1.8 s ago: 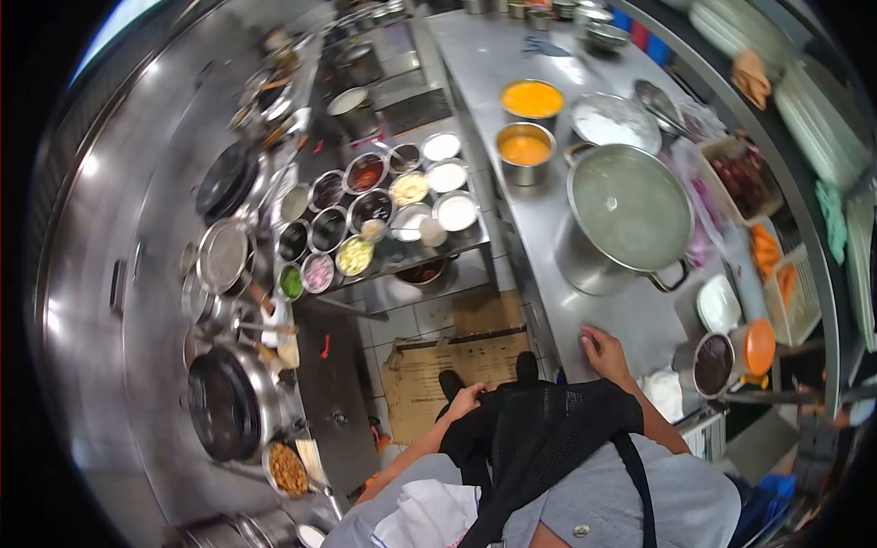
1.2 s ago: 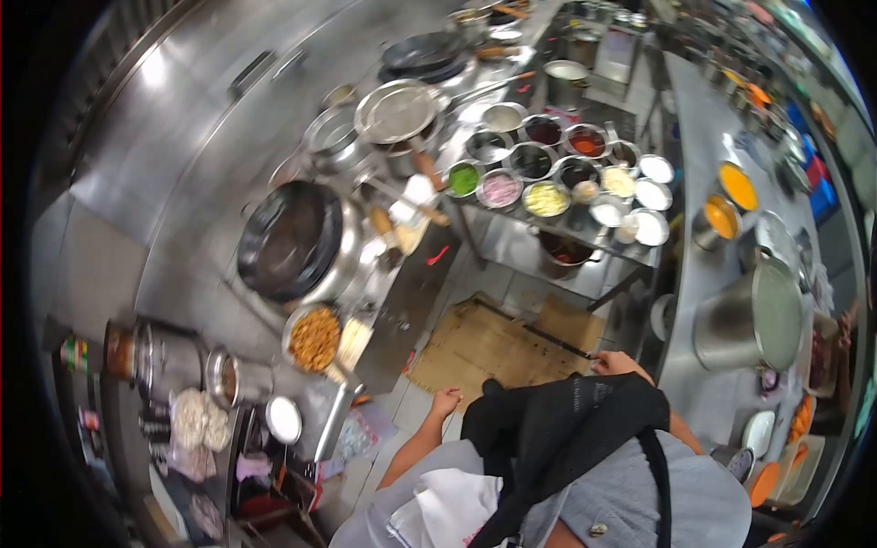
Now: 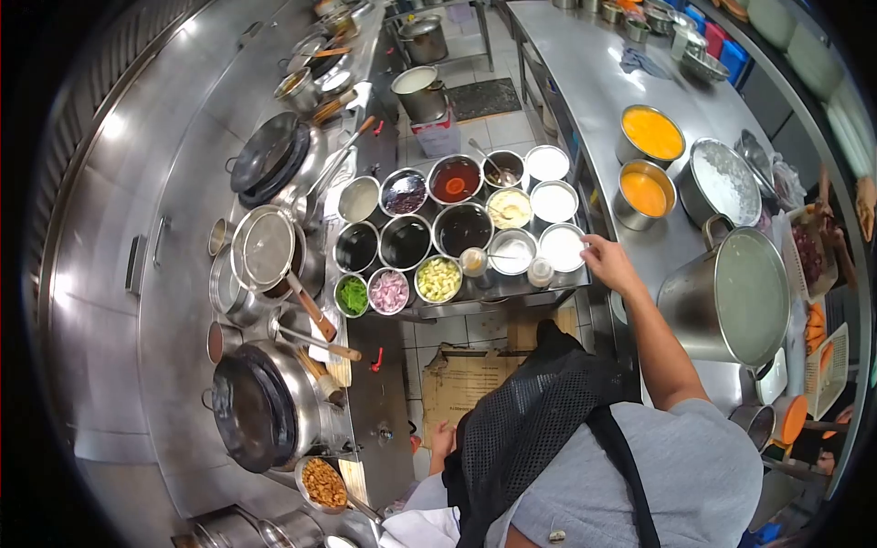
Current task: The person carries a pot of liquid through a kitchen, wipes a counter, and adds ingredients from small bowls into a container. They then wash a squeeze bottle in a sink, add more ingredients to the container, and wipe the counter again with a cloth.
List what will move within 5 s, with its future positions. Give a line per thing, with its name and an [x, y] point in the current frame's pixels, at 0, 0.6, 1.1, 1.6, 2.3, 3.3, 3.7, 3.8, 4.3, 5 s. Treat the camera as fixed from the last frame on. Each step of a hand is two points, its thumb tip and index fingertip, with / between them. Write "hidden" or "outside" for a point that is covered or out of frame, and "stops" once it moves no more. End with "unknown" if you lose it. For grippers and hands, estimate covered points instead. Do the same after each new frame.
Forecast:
spice shaker with grey lid: [540, 274] [541, 272] [577, 330] [705, 435] [748, 381] [748, 381] hidden hidden hidden hidden
spice shaker with tan lid: [474, 264] [474, 264] [472, 264] [513, 316] [722, 425] [713, 419] stops
small steel bowl of white powder with spoon: [513, 252] [513, 252] [513, 252] [513, 252] [513, 252] [512, 254] [501, 276] [509, 275] [656, 260] [663, 247]
left hand: [454, 421]/[447, 414] [447, 323]/[447, 307] [490, 278]/[475, 251] [536, 340]/[532, 309] [716, 442]/[740, 414] [506, 266]/[506, 270] [488, 287]/[489, 286] [491, 285]/[493, 283] [645, 262]/[644, 264] [502, 326]/[505, 320]
right hand: [586, 250]/[587, 237] [533, 279]/[548, 251] [563, 338]/[595, 320] [703, 432]/[722, 432] [756, 416]/[775, 407] [554, 310]/[556, 297] [596, 326]/[599, 318] [606, 332]/[609, 324] [625, 343]/[625, 338] [596, 305]/[600, 298]

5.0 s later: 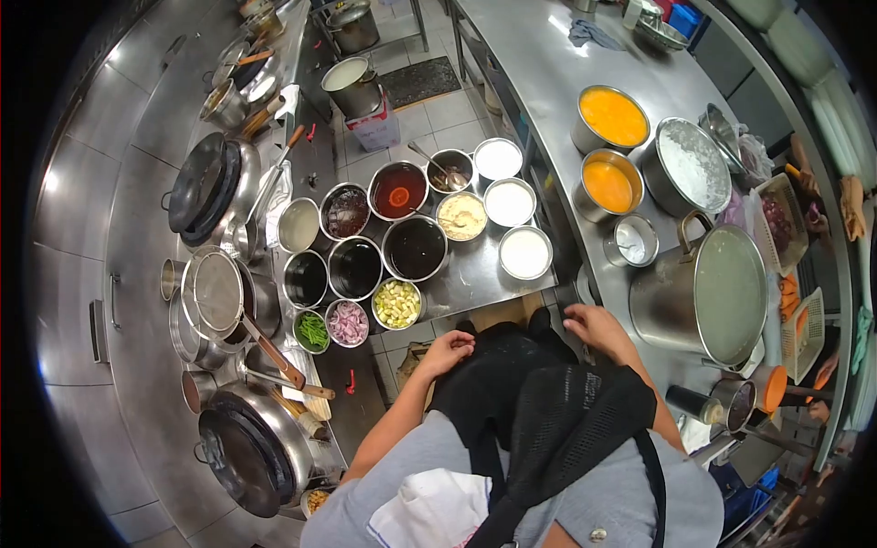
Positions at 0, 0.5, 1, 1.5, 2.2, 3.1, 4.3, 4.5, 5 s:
steel cup of off-white granules: [525, 253] [522, 251] [520, 252] [548, 262] [569, 288] [565, 268] [533, 266] stops
steel cup of yellow powder: [460, 216] [460, 216] [460, 216] [469, 211] [489, 263] [472, 272] stops
steel cup of white granules: [510, 203] [510, 203] [510, 203] [510, 203] [510, 203] [527, 252] [463, 221] stops
steel cup of bright white powder: [497, 159] [497, 159] [497, 159] [497, 159] [497, 159] [497, 159] [490, 166] [499, 187] [516, 216]
left hand: [472, 346]/[473, 338] [421, 367]/[423, 353] [442, 326]/[443, 311] [487, 225]/[456, 190] [501, 283]/[485, 227] [523, 263]/[511, 223] [406, 377]/[393, 366] [411, 379]/[397, 367] [397, 380]/[385, 368]
right hand: [568, 320]/[571, 309] [512, 269]/[531, 221] [511, 278]/[523, 223] [548, 279]/[563, 226] [572, 307]/[589, 252] [565, 294]/[573, 227] [491, 184]/[477, 141] [502, 208]/[483, 165] [469, 177]/[481, 173]

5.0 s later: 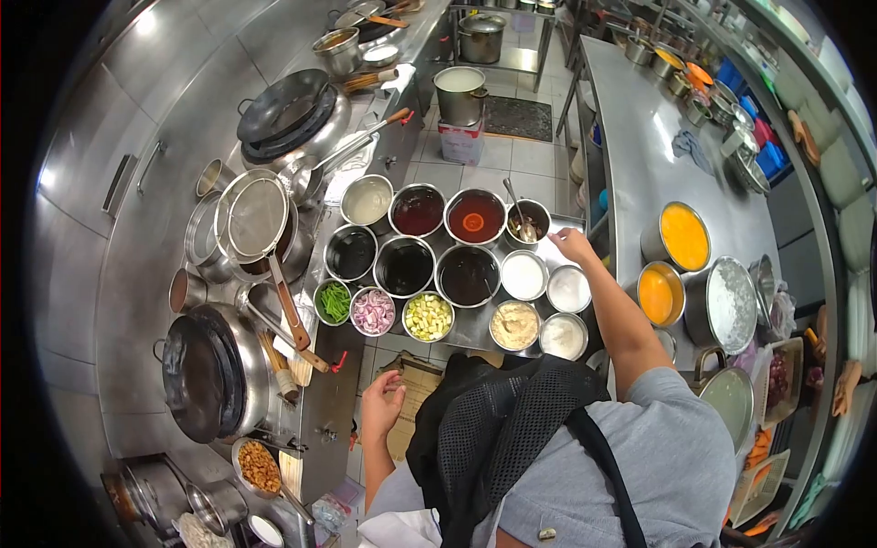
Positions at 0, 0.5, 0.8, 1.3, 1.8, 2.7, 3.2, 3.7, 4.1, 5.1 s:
steel cup of brown spices: [526, 222] [541, 221] [565, 208] [546, 250] [486, 315] [474, 335] [473, 340] [475, 330] [475, 331] [496, 343]
long metal spoon: [518, 208] [535, 209] [556, 192] [536, 230] [479, 305] [472, 318] [487, 327] [493, 325] [494, 322] [516, 343]
left hand: [403, 386]/[396, 370] [389, 408]/[380, 395] [379, 390]/[372, 378] [387, 366]/[383, 351] [384, 360]/[382, 347] [409, 328]/[411, 337] [451, 332]/[451, 332] [452, 322]/[452, 313] [422, 357]/[423, 350] [419, 329]/[417, 337]
right hand: [544, 236]/[554, 236] [556, 226]/[559, 234] [585, 215]/[586, 225] [575, 248]/[581, 261] [517, 311]/[524, 322] [496, 340]/[499, 354] [497, 343]/[501, 357] [488, 344]/[489, 352] [505, 315]/[518, 309] [516, 347]/[521, 351]

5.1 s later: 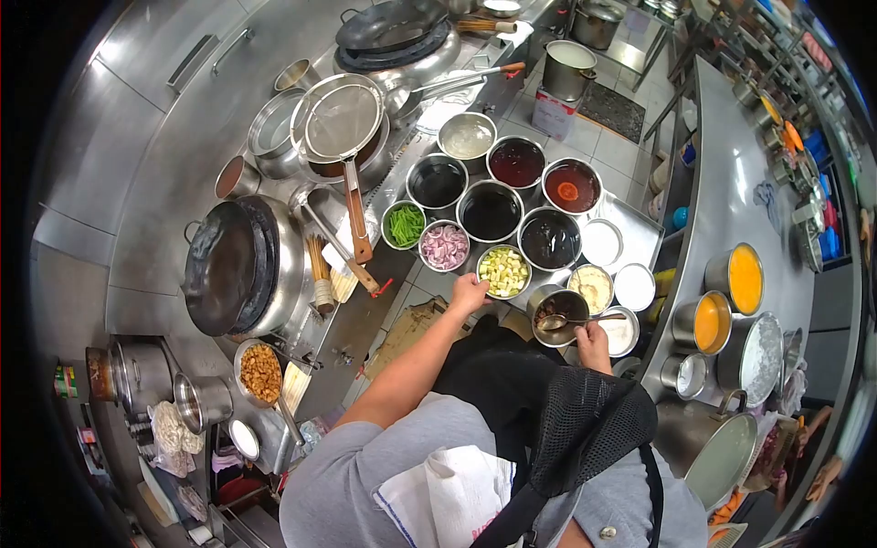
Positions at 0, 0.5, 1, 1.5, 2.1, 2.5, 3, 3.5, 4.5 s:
steel cup of brown spices: [558, 315] [600, 308] [518, 274] [489, 270] [501, 270] stops
steel cup of chopped ginger: [503, 271] [513, 296] [542, 307] [544, 298] stops
long metal spoon: [581, 321] [623, 316] [545, 271] [509, 264] stops
left hand: [487, 278]/[482, 286] [488, 297]/[478, 301] [526, 297]/[529, 284] [445, 334]/[444, 328] [504, 277]/[502, 262] [580, 299]/[588, 290] [590, 409]/[596, 408] [506, 438]/[516, 431] [459, 356]/[474, 352]
right hand: [579, 325]/[580, 330] [618, 319]/[614, 323] [544, 275]/[554, 280] [507, 266]/[518, 282] [569, 328]/[567, 313] [592, 384]/[600, 372] [553, 524]/[557, 524] [592, 534]/[592, 538] [568, 440]/[571, 440]

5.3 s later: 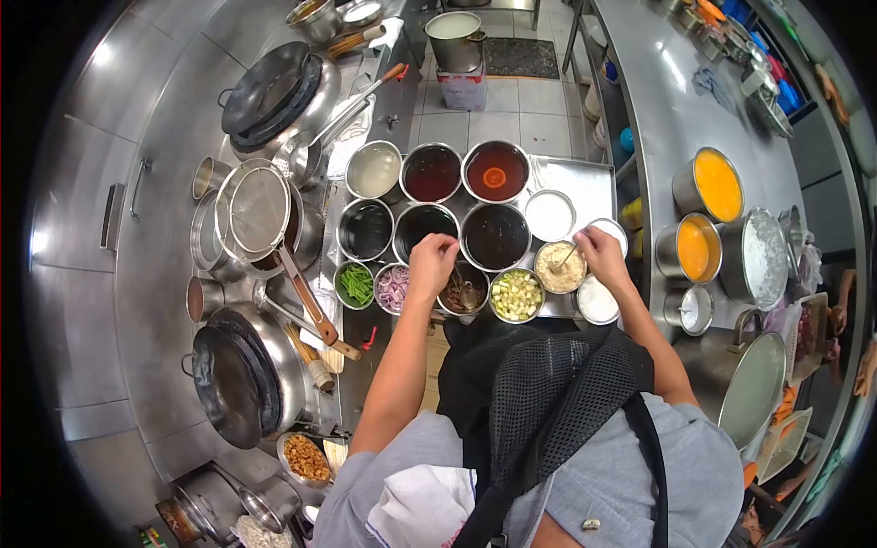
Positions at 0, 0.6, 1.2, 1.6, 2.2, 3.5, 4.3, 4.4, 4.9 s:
long metal spoon: [460, 282] [460, 312] [446, 319] [446, 319] [446, 319] [446, 319] [446, 319] hidden hidden
small metal spoon: [567, 256] [580, 263] [598, 258] stops
left hand: [457, 244]/[452, 240] [448, 346]/[446, 341] [415, 332]/[409, 320] [413, 336]/[409, 327] [423, 312]/[420, 303] [403, 318]/[400, 307] [449, 379]/[452, 369] [460, 385]/[466, 374] [591, 451]/[594, 443]
right hand: [579, 233]/[580, 236] [597, 253]/[609, 240] [530, 245]/[537, 240] [528, 234]/[529, 243] [527, 232]/[528, 243] [521, 220]/[524, 229] [549, 431]/[553, 427] [551, 443]/[556, 440] [649, 502]/[642, 497]

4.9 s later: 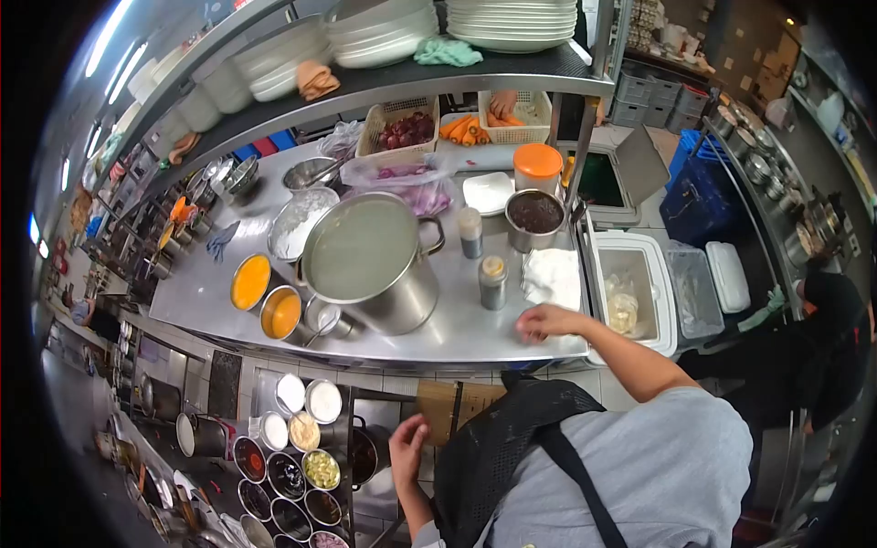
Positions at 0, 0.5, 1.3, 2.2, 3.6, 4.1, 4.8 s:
steel pot of dark sauce: [533, 219] [536, 214] [536, 193] [300, 404] [243, 401] [248, 403] [254, 394]
left hand: [427, 425]/[425, 418] [513, 179]/[509, 183] [501, 171]/[503, 177] [240, 407]/[253, 408] [225, 412]/[230, 418] [235, 421]/[235, 424] [246, 418]/[247, 418]
right hand: [519, 323]/[520, 329] [566, 213]/[563, 217] [575, 192]/[572, 193] [326, 374]/[324, 381] [232, 369]/[243, 378] [241, 376]/[242, 377] [242, 370]/[244, 371]

